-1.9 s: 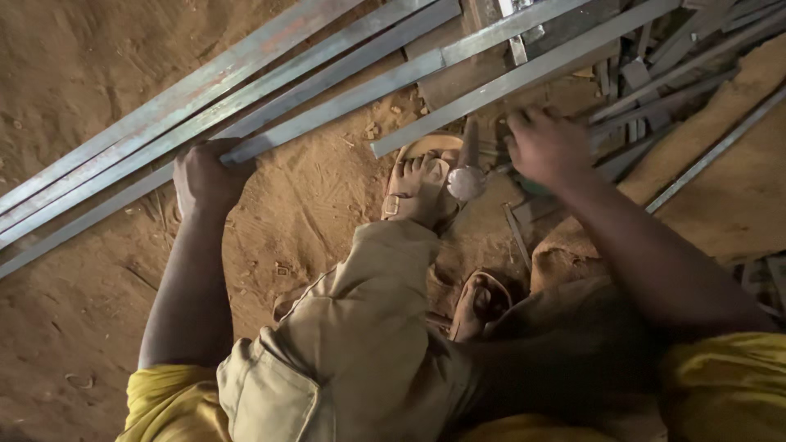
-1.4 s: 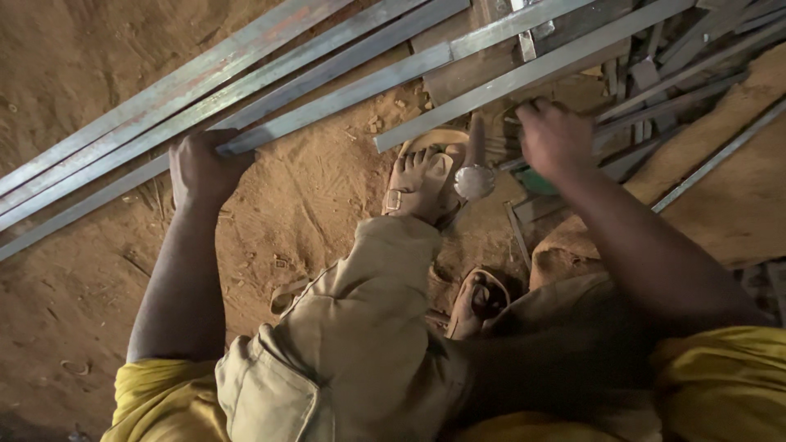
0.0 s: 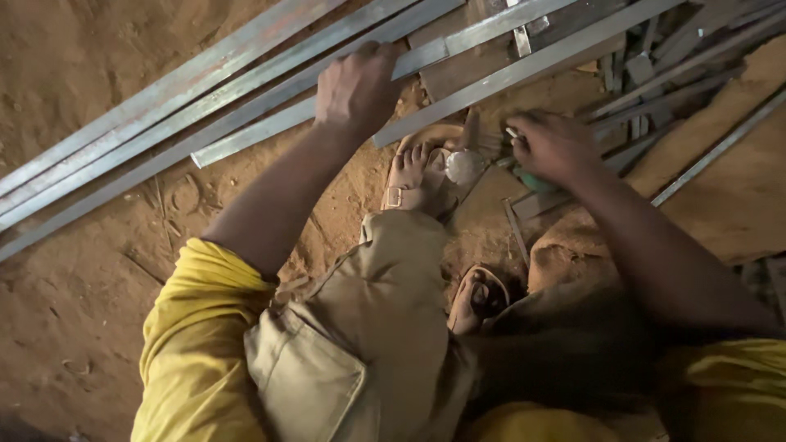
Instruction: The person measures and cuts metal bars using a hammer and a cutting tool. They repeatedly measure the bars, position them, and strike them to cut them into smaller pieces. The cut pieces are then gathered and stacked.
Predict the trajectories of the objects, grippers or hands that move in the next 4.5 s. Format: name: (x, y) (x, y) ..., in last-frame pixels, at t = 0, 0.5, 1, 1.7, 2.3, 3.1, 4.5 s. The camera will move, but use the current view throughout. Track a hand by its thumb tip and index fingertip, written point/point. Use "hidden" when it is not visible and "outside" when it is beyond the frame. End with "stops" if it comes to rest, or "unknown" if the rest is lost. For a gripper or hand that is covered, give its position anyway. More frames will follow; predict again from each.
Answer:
short flat metal bar: (312, 110) (324, 103) (334, 105) (332, 106) (329, 102) (327, 99) (332, 106)
green and white tape measure: (538, 182) (538, 182) (538, 182) (538, 182) (538, 182) hidden (613, 13)
small white chalk: (512, 133) (496, 149) hidden hidden hidden (514, 127) (514, 127)
left hand: (404, 83)/(393, 57) (324, 119)/(311, 89) (253, 147)/(237, 127) (253, 152)/(237, 131) (238, 151)/(227, 133) (241, 148)/(230, 129) (228, 51)/(222, 57)
right hand: (515, 142)/(511, 117) (502, 152)/(496, 142) (497, 161)/(489, 135) (496, 159)/(493, 145) (523, 137)/(522, 119) (527, 162)/(530, 144) (591, 34)/(597, 13)

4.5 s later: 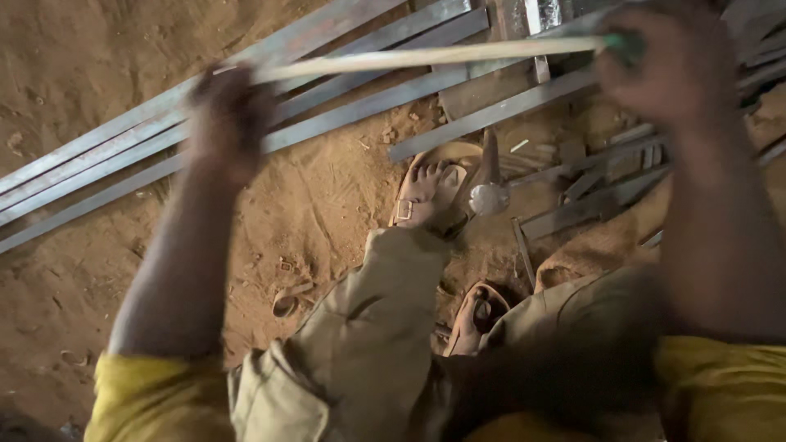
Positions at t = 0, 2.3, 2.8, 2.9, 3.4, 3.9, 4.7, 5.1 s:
short flat metal bar: (344, 115) (344, 115) (344, 115) (344, 115) (344, 115) (331, 120) (366, 184) (366, 184)
long flat metal bar: (497, 66) (497, 66) (497, 66) (497, 66) (497, 66) (497, 66) (523, 36) (530, 16)
green and white tape measure: (623, 47) (644, 49) (635, 55) (634, 56) (624, 63) (589, 152) (514, 203) (514, 203)
long-handled metal cutting tool: (740, 180) (740, 180) (740, 180) (740, 180) (740, 180) (740, 180) (740, 180) (749, 155)
left hand: (245, 63)/(239, 68) (231, 165)/(218, 163) (227, 164)/(215, 161) (226, 163)/(216, 162) (270, 169)/(261, 166) (304, 140)/(304, 114) (317, 138)/(286, 118) (379, 102)/(346, 85)
right hand: (602, 61)/(610, 40) (634, 59)/(659, 51) unknown

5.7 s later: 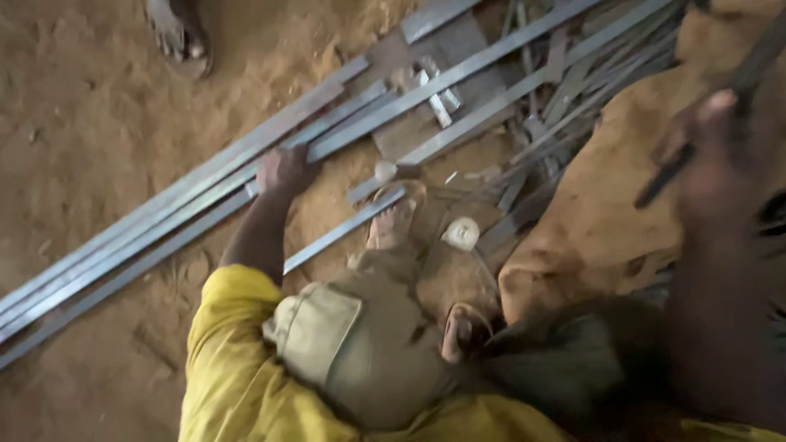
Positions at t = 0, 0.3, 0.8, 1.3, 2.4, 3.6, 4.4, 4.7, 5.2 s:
long flat metal bar: (436, 86) (433, 85) (433, 87) (433, 87) (416, 88) (436, 82) (421, 93) stops
long-handled metal cutting tool: (731, 96) (510, 112) (505, 104) (490, 116) (522, 100) (499, 93) (475, 117) (472, 115) (469, 110)
left hand: (321, 166)/(308, 151) (323, 165)/(310, 153) (321, 170)/(307, 158) (315, 166)/(301, 158) (319, 172)/(289, 162) (316, 151)/(300, 160) (325, 156)/(302, 161) (325, 154)/(302, 158) (328, 163)/(300, 158)
right hand: (709, 121)/(687, 133) (549, 177)/(547, 195) (542, 177)/(540, 195) (528, 184)/(528, 203) (517, 189)/(522, 199) (537, 188)/(541, 198) (520, 189)/(523, 201) stops

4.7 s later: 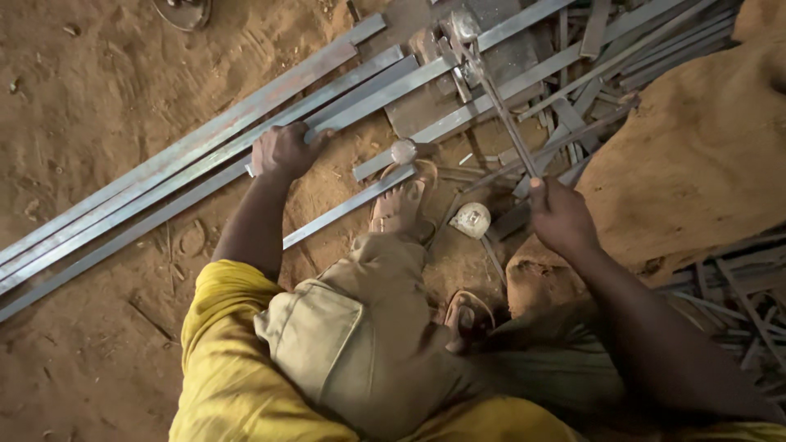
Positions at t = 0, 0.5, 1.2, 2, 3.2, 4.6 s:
long-handled metal cutting tool: (497, 103) (494, 97) (493, 98) (494, 102) (574, 67) (494, 100)
left hand: (331, 133)/(306, 135) (334, 143)/(304, 135) (320, 148)/(302, 142) stops
right hand: (532, 179)/(538, 193) (531, 176)/(536, 194) (532, 179)/(537, 186) (528, 181)/(534, 195) (574, 153)/(572, 171) (527, 182)/(535, 194)

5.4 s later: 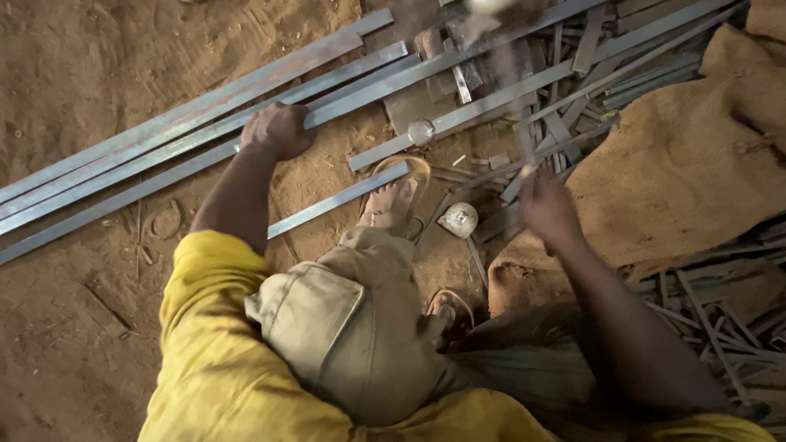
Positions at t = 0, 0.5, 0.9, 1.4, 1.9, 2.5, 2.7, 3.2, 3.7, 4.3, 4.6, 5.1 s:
long flat metal bar: (445, 61) (447, 54) (438, 64) (442, 63) (440, 63) (441, 64) (443, 63) (443, 67) (432, 63) (414, 72) stops
long-handled metal cutting tool: (516, 96) (537, 96) (492, 105) (493, 107) (493, 107) (494, 109) (510, 108) (500, 113) (489, 111) (497, 125) (498, 128) (536, 119)
right hand: (531, 170)/(533, 185) (551, 175)/(553, 184) (520, 189)/(528, 199) (515, 189)/(522, 199) (515, 188)/(525, 203) (519, 188)/(526, 195) (527, 182)/(535, 187) (520, 191)/(528, 195) (513, 194)/(522, 204) (512, 192)/(521, 203) (512, 193)/(521, 203) (539, 179)/(544, 192)

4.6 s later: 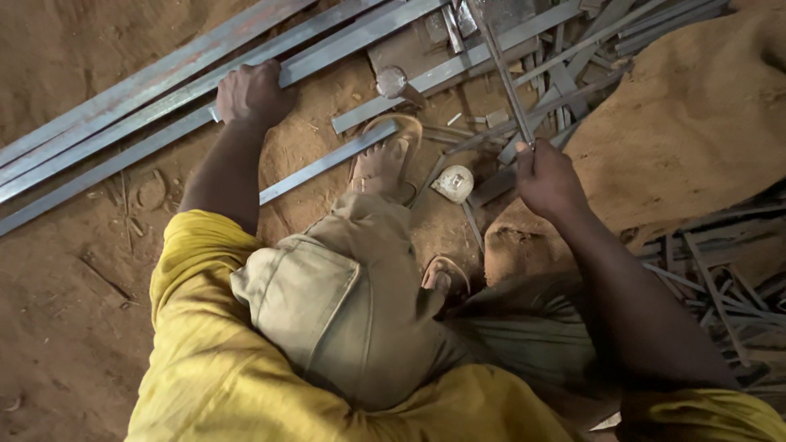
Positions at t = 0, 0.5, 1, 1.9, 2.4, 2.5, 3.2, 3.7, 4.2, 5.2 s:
long flat metal bar: (411, 12) (411, 12) outside outside outside outside outside (440, 10) (387, 53) (436, 23)
short flat metal bar piece: hidden hidden hidden (324, 80) (277, 70) (292, 56) (344, 45) hidden hidden hidden
long-handled metal cutting tool: (505, 74) (548, 59) (498, 59) (503, 32) (706, 94) (710, 93) (741, 85) (685, 93) stops
left hand: (295, 91)/(277, 78) (301, 92)/(282, 75) (293, 87)/(278, 76) (279, 117)/(272, 108) (257, 137)/(197, 75) (269, 115)/(202, 59) (529, 40)/outside (361, 72)/(376, 40) (272, 154)/(249, 99) (273, 132)/(228, 87)
right hand: (520, 146)/(530, 157) (550, 128)/(556, 143) (522, 139)/(530, 147) (538, 127)/(544, 150) (702, 88)/(683, 95) (701, 97)/(698, 103) (672, 118)/(715, 126) (659, 90)/(700, 82) (483, 117)/(466, 109) (459, 133)/(459, 123)

